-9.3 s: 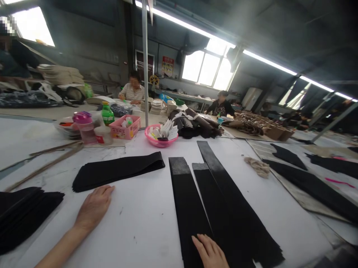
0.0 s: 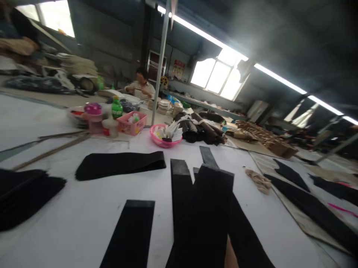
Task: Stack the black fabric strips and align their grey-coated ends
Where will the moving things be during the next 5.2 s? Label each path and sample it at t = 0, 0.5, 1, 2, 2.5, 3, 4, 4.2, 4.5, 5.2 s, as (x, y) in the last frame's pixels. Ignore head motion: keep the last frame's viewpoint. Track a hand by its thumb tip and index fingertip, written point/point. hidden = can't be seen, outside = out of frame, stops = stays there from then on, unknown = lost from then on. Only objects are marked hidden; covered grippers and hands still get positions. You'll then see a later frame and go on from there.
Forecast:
black fabric strip with narrow coated edge: hidden outside outside (119, 256) (119, 252) (118, 253) (120, 251) (119, 252) stops

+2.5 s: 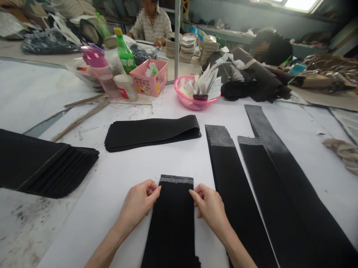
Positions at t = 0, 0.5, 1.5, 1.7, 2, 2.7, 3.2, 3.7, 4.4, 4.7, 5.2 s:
black fabric strip with narrow coated edge: (172, 226) (172, 225) (173, 223) (172, 224) (172, 223) (173, 226) (173, 230) (172, 235) stops
left hand: (162, 186)/(157, 196) (161, 186)/(156, 196) (163, 187)/(156, 197) (162, 186)/(156, 197) (161, 186)/(156, 196) (162, 190)/(167, 182) (164, 192)/(175, 182) (163, 193)/(175, 184) (165, 183)/(167, 188) (164, 180)/(170, 175) (163, 184)/(170, 180)
right hand: (193, 190)/(196, 200) (192, 191)/(195, 200) (193, 190)/(195, 199) (193, 190)/(195, 199) (192, 189)/(195, 198) (195, 193)/(185, 182) (194, 191)/(187, 184) (180, 183)/(181, 179) (176, 182)/(177, 176) (176, 183)/(176, 180) (178, 184)/(171, 178)

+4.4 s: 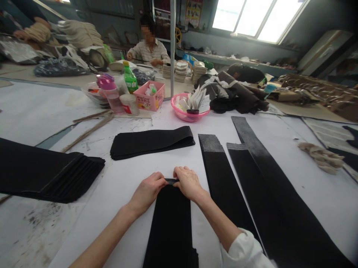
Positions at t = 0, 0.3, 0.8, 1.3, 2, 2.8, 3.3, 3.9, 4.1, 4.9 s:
left hand: (165, 183)/(167, 188) (164, 182)/(169, 177) (163, 185)/(169, 181) (163, 187)/(168, 182) (161, 189)/(168, 181) (167, 190)/(175, 181) (169, 190)/(178, 182) (171, 190)/(182, 183) (173, 191)/(183, 183) (176, 190)/(186, 183)
right hand: (174, 183)/(175, 177) (175, 184)/(174, 181) (176, 184)/(170, 180) (176, 185)/(168, 179) (175, 186)/(170, 181) (179, 185)/(177, 184) (183, 185)/(180, 184) (189, 185)/(186, 185) stops

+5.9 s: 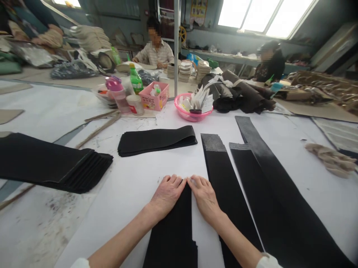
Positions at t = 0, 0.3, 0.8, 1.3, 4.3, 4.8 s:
black fabric strip with grey end: (172, 223) (172, 221) (172, 223) (173, 218) (141, 134) (154, 139)
black fabric strip with narrow coated edge: (172, 226) (172, 223) (172, 225) (173, 220) (141, 133) (154, 138)
left hand: (178, 187)/(185, 179) (170, 186)/(177, 178) (158, 187)/(166, 178) (155, 188)/(164, 179) (115, 123)/(114, 123) unknown
right hand: (194, 187)/(187, 178) (194, 187)/(187, 178) (194, 187)/(187, 178) (194, 188)/(185, 179) (200, 123)/(200, 130) (196, 135)/(200, 134)

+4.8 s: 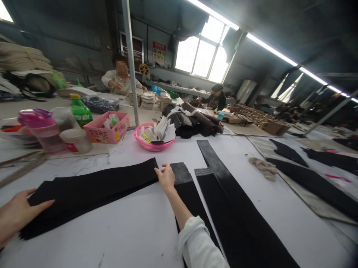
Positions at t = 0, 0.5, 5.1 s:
black fabric strip with narrow coated edge: (221, 216) (221, 216) outside
right hand: (158, 171)/(162, 168) outside outside

